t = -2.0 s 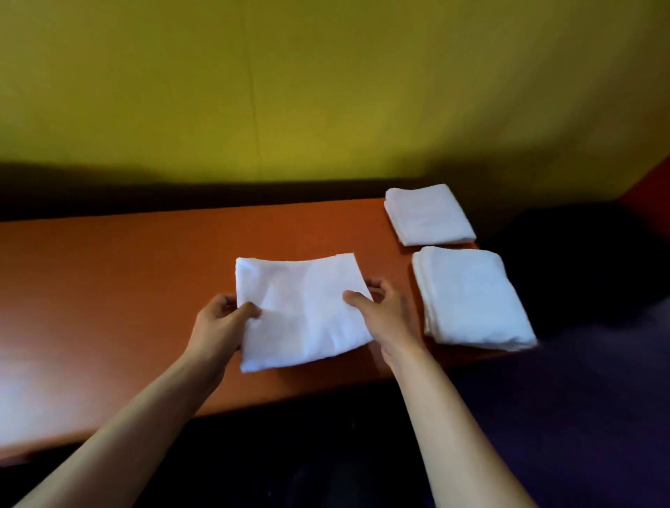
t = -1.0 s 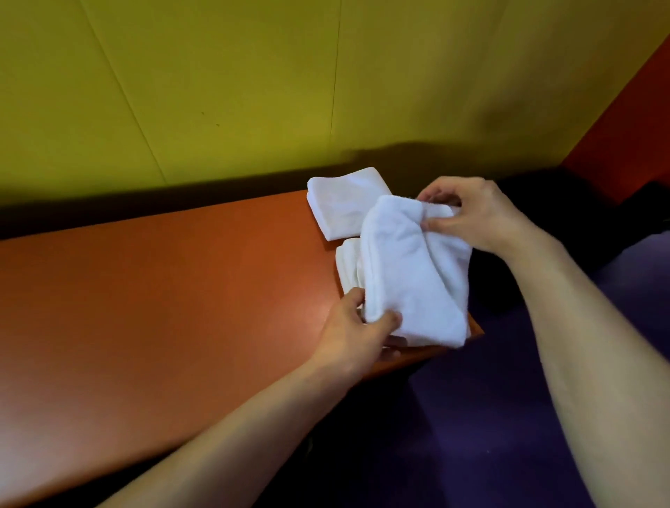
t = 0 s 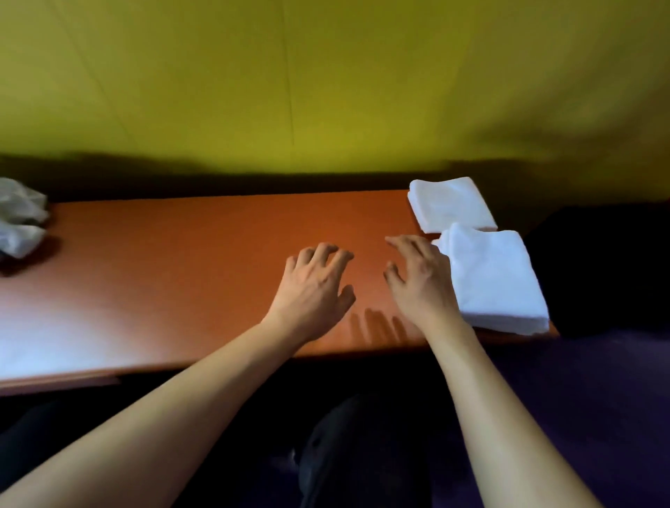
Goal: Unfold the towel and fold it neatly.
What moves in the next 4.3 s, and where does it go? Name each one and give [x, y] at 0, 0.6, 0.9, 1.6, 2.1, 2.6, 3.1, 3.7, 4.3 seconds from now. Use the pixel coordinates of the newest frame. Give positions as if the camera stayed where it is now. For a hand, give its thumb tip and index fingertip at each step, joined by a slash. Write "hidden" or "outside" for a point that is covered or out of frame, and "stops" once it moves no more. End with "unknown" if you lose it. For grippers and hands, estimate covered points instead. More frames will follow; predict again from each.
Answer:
white towel: hidden outside outside outside [9, 247] [45, 266] [32, 246] [48, 298] outside
left hand: [353, 287]/[349, 254] [77, 329]/[72, 305] outside [8, 258]/[12, 219] [79, 301]/[81, 294] [94, 285]/[111, 296] outside outside/[25, 143] outside
right hand: [390, 264]/[387, 240] [150, 284]/[144, 262] [70, 290]/[64, 270] [101, 281]/[107, 261] [107, 293]/[109, 263] [134, 289]/[154, 293] [194, 255]/[204, 245] [10, 172]/[8, 158] [161, 170]/[156, 178]

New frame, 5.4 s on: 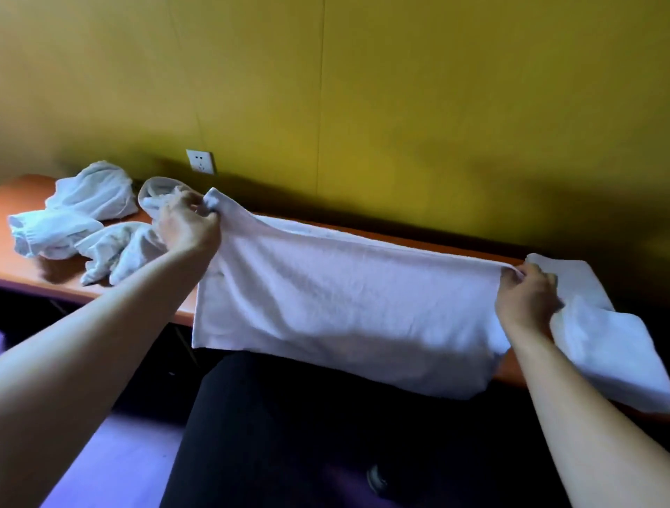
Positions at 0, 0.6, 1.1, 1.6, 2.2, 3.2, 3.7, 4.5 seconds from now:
white towel: [354, 306] [353, 309] [353, 294] [344, 291] [366, 288] [320, 267] [307, 276] [323, 289]
right hand: [512, 272]/[512, 278] [443, 251]/[449, 252] [438, 259]/[445, 250] [457, 269]/[463, 268] [483, 270]/[483, 268] [338, 198]/[335, 198] [305, 232]/[305, 232] [369, 356]/[359, 337]

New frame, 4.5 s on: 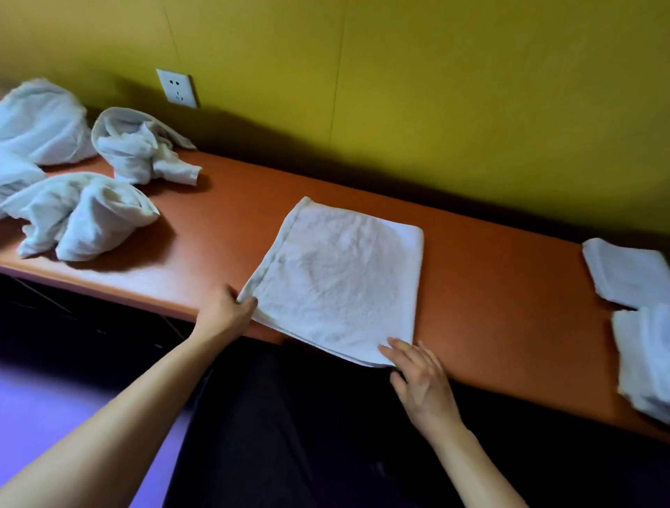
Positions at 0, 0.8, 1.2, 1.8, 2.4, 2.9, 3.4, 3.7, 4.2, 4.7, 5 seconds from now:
white towel: [340, 281] [349, 297] [358, 268] [358, 272] [408, 291] [410, 301] [416, 326] [410, 304] [404, 316] [488, 356] [575, 344]
left hand: [249, 301]/[240, 304] [255, 287]/[249, 293] [286, 215]/[278, 217] [359, 299]/[360, 288] [373, 329]/[374, 311] [364, 353]/[368, 341] [369, 293]/[360, 285] [366, 294]/[352, 260] [358, 305]/[341, 290] [430, 336]/[433, 300] [503, 326]/[512, 290]
right hand: [397, 373]/[383, 345] [433, 310]/[439, 329] [433, 246]/[433, 259] [403, 274]/[393, 264] [409, 355]/[421, 339] [424, 384]/[412, 346] [430, 343]/[436, 335] [429, 300]/[435, 302] [429, 322]/[442, 330] [486, 353]/[477, 368] [559, 344]/[565, 346]

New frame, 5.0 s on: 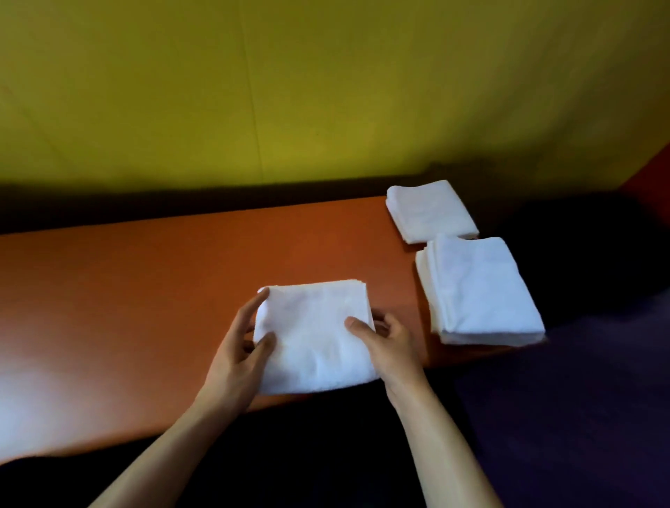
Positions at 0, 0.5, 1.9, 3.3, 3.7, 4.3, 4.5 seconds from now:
white towel: [315, 335] [419, 205] [435, 200] stops
stained white towel: hidden hidden hidden outside outside outside [1, 364]
left hand: [272, 334]/[270, 291] [386, 217]/[389, 182] [270, 285]/[268, 260] outside outside outside outside
right hand: [346, 321]/[358, 318] [453, 194]/[453, 183] [311, 262]/[303, 237] outside outside outside outside

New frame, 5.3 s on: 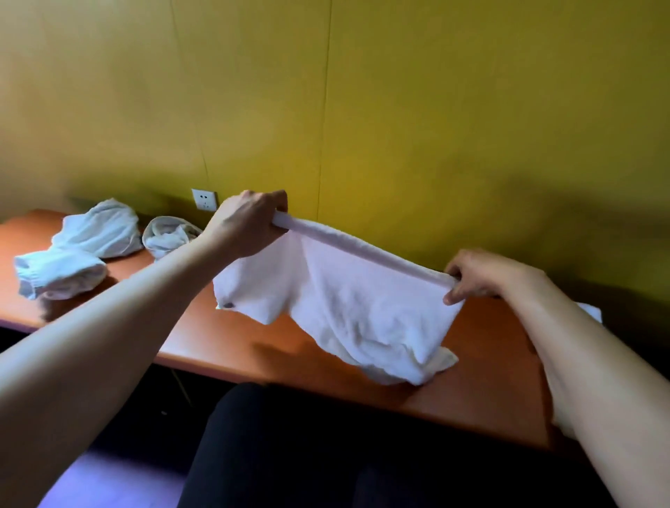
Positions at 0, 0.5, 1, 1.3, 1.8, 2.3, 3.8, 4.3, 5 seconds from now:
stained white towel: [345, 299] [359, 325] [388, 316] [370, 327] [369, 342] [370, 343] [358, 337] [369, 335] [327, 319]
left hand: [284, 223]/[280, 217] [251, 252]/[224, 251] [206, 208]/[196, 200] [232, 227]/[232, 221] [273, 246]/[272, 241] [258, 312]/[257, 296] [480, 428]/[483, 420] [497, 364]/[488, 367] [315, 323]/[318, 340]
right hand: [445, 302]/[463, 290] [549, 345]/[550, 344] [610, 267]/[620, 258] [526, 273]/[528, 276] [484, 280]/[483, 280] [440, 323]/[447, 315] [476, 314]/[487, 320] [486, 289]/[489, 294] [349, 234]/[348, 239]

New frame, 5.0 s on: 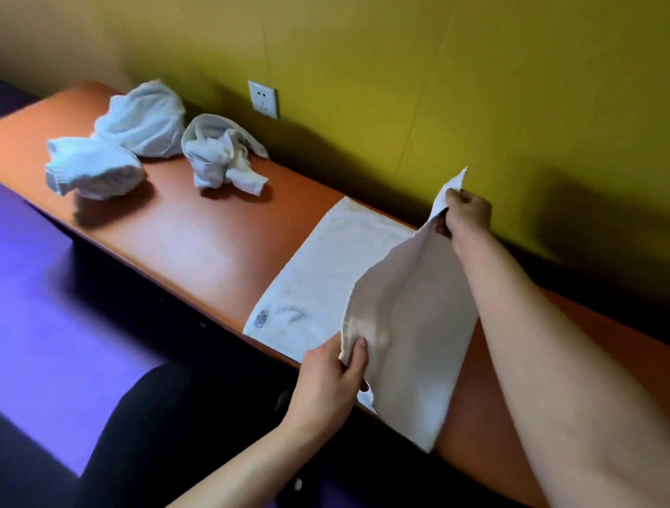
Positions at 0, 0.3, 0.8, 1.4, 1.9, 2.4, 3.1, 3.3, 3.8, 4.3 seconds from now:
stained white towel: [382, 314] [359, 308] [353, 303] [358, 305] [356, 347] [368, 334] [374, 306] [373, 305] [393, 323] [407, 341]
left hand: [363, 338]/[362, 365] [280, 316]/[283, 350] [256, 335]/[238, 325] [260, 322]/[251, 326] [244, 369]/[246, 364] [266, 307]/[268, 322] [329, 245]/[313, 231] [359, 309]/[360, 287] [385, 375]/[376, 345] [357, 443]/[369, 396]
right hand: [449, 194]/[446, 203] [383, 178]/[378, 188] [385, 282]/[387, 274] [424, 402]/[427, 410] [467, 445]/[460, 443] [490, 382]/[492, 389] [455, 286]/[464, 289] [437, 301]/[437, 276] [421, 363]/[437, 348] [386, 435]/[418, 397]

